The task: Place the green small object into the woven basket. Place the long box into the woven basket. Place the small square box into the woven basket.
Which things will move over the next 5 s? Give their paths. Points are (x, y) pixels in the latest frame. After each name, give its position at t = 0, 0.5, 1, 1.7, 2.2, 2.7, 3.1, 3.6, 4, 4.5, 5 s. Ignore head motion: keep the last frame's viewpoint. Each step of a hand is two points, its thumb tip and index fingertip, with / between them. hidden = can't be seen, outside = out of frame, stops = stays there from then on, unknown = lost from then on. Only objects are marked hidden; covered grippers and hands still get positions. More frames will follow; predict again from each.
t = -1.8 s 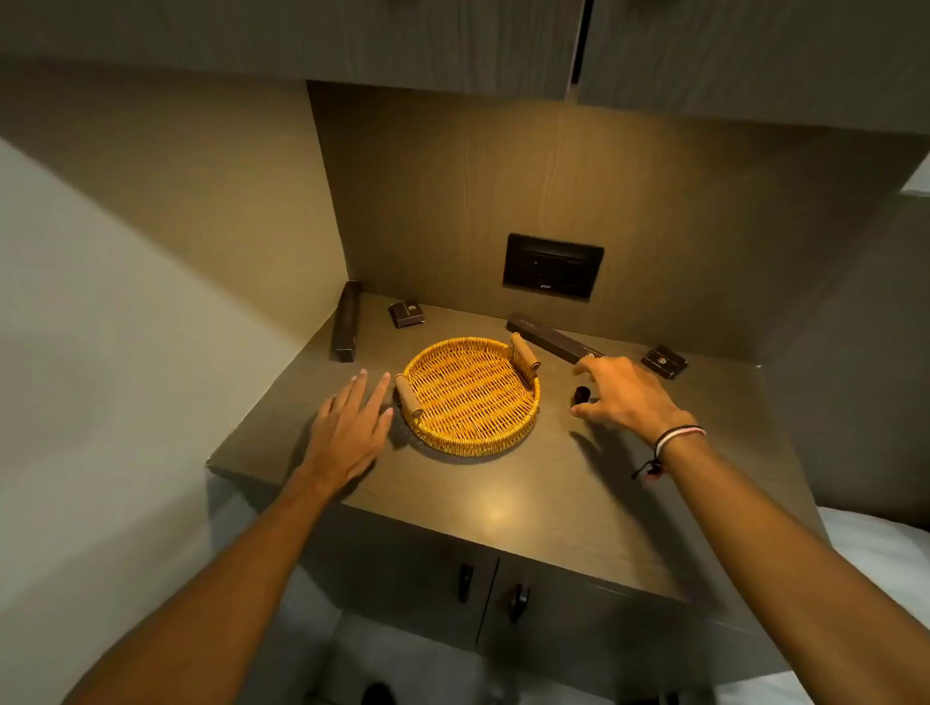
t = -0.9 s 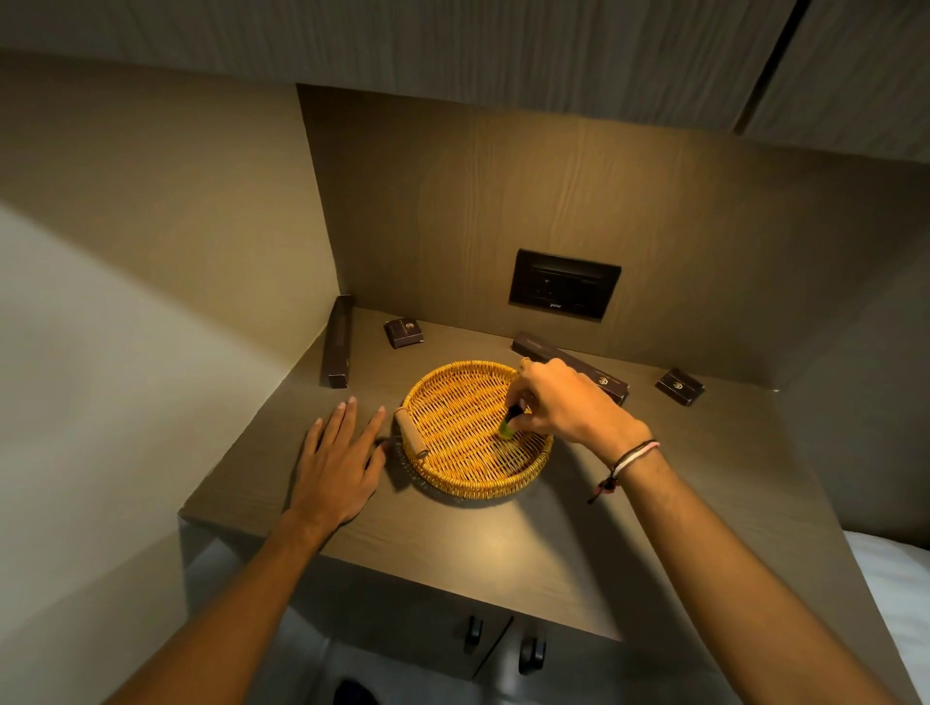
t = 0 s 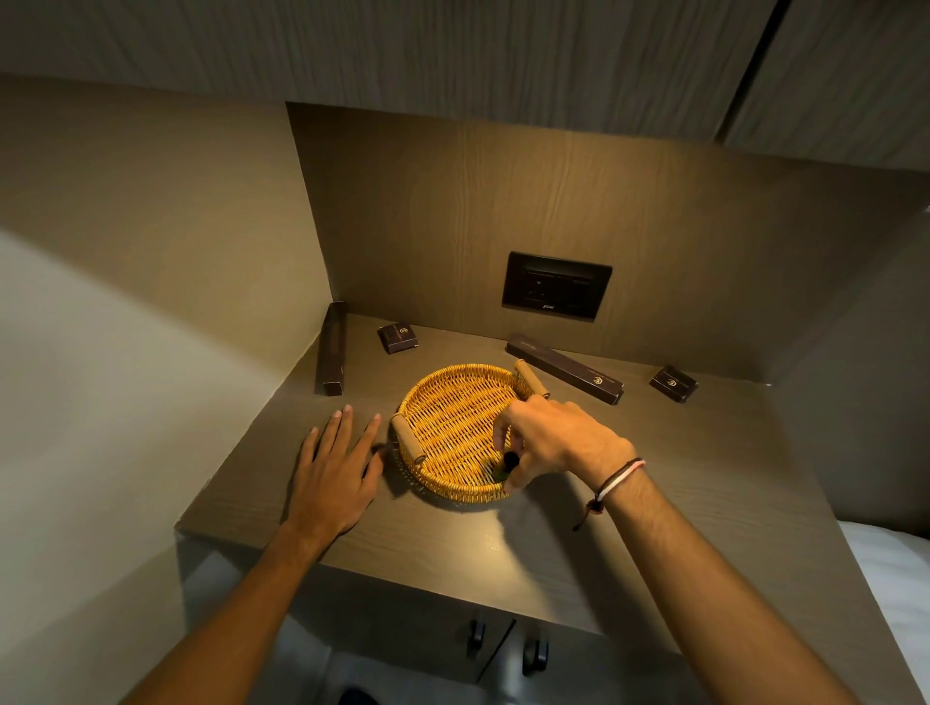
long dark brown box: (564, 369) (554, 362) (562, 348) (484, 376) (496, 384) stops
small square brown box: (673, 384) (673, 384) (673, 384) (673, 384) (673, 384) (662, 386) (654, 387) (608, 358) (464, 357) (459, 374) (454, 392)
right hand: (502, 487)/(496, 447) (576, 381)/(580, 365) (580, 364)/(589, 343) (513, 394)/(517, 384) (526, 367)/(539, 373) (660, 397)/(659, 382) (660, 403)/(670, 387) (597, 370)/(615, 353) (452, 375)/(479, 348) (444, 387)/(448, 376) (510, 315)/(515, 321)

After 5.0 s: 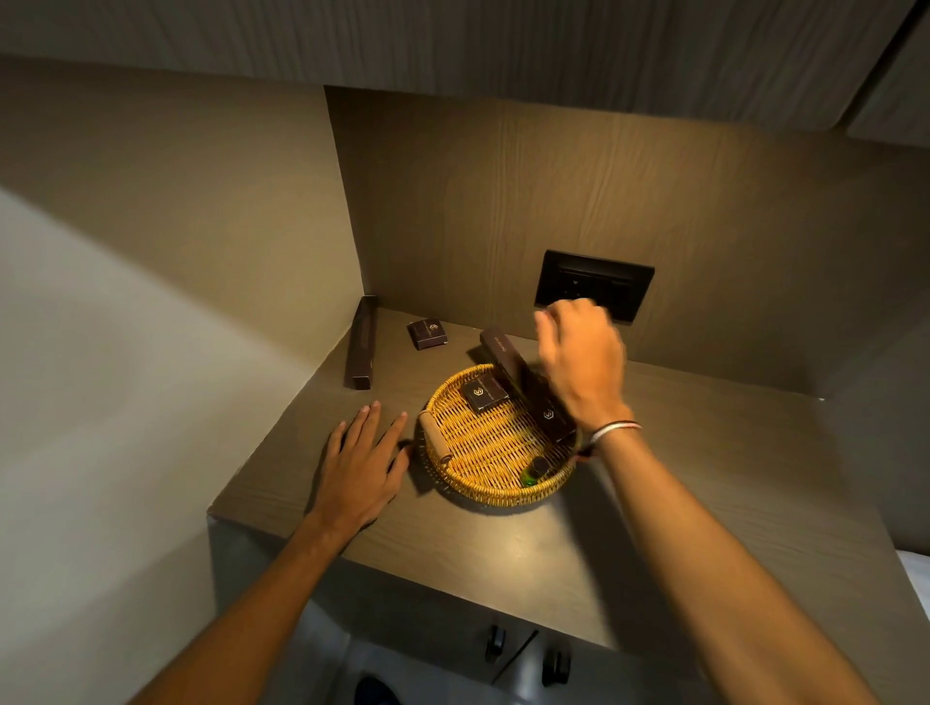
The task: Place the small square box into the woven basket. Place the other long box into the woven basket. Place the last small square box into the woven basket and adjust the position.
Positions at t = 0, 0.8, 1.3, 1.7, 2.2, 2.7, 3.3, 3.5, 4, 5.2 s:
long dark brown box: (360, 343) (366, 335) (431, 393) (451, 417) (458, 423) stops
small square brown box: (426, 334) (426, 334) (426, 334) (426, 334) (426, 334) (429, 331) (442, 327) (451, 334) (476, 375) (510, 425)
left hand: (403, 450)/(400, 415) (372, 368)/(353, 365) (390, 365)/(409, 356) (410, 371)/(432, 362) (409, 378)/(437, 354) (423, 337)/(434, 310) (445, 344)/(444, 319) (455, 356)/(458, 324) (480, 398)/(482, 364) (481, 376)/(460, 373)
right hand: (545, 315)/(549, 322) (606, 409)/(608, 388) (606, 409)/(607, 390) (607, 409)/(608, 390) (606, 407)/(608, 388) (589, 415)/(602, 387) (588, 416)/(603, 389) (587, 415)/(602, 389) (587, 414)/(602, 390) (589, 405)/(598, 405)

